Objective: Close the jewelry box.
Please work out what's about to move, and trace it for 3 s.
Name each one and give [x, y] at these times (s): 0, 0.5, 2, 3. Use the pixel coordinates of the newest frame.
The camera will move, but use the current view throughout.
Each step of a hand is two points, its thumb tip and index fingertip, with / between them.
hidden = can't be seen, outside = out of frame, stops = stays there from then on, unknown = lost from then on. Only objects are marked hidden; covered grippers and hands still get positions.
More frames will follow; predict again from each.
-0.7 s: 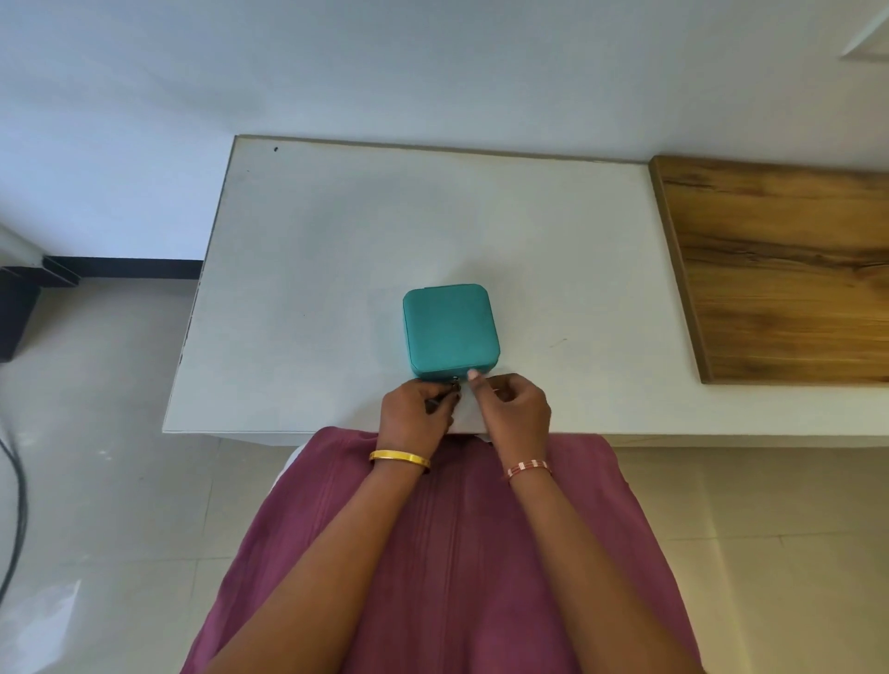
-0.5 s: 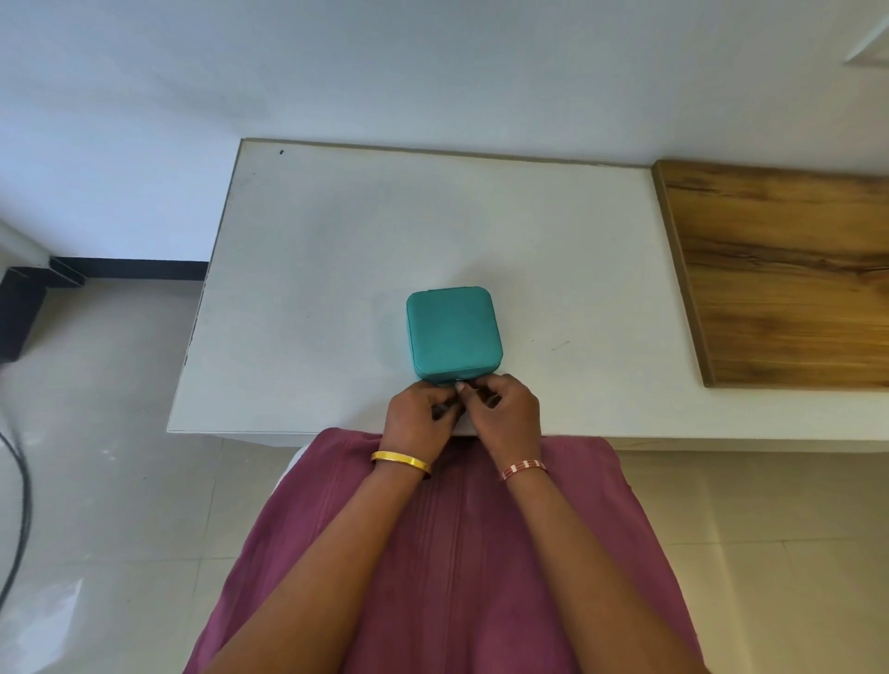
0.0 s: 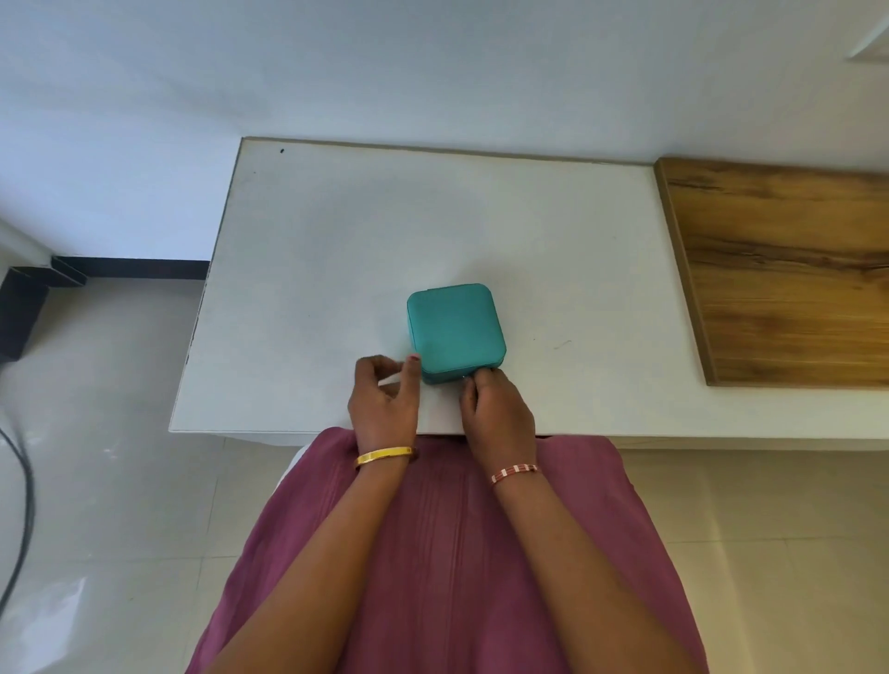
teal square jewelry box: [456, 332] [456, 329] [410, 314] [296, 179]
left hand: [415, 355]/[403, 362] [444, 361]/[404, 316] [387, 348]/[365, 306] [272, 199]/[255, 184]
right hand: [470, 374]/[474, 381] [516, 356]/[518, 369] [427, 348]/[455, 300] [310, 206]/[334, 173]

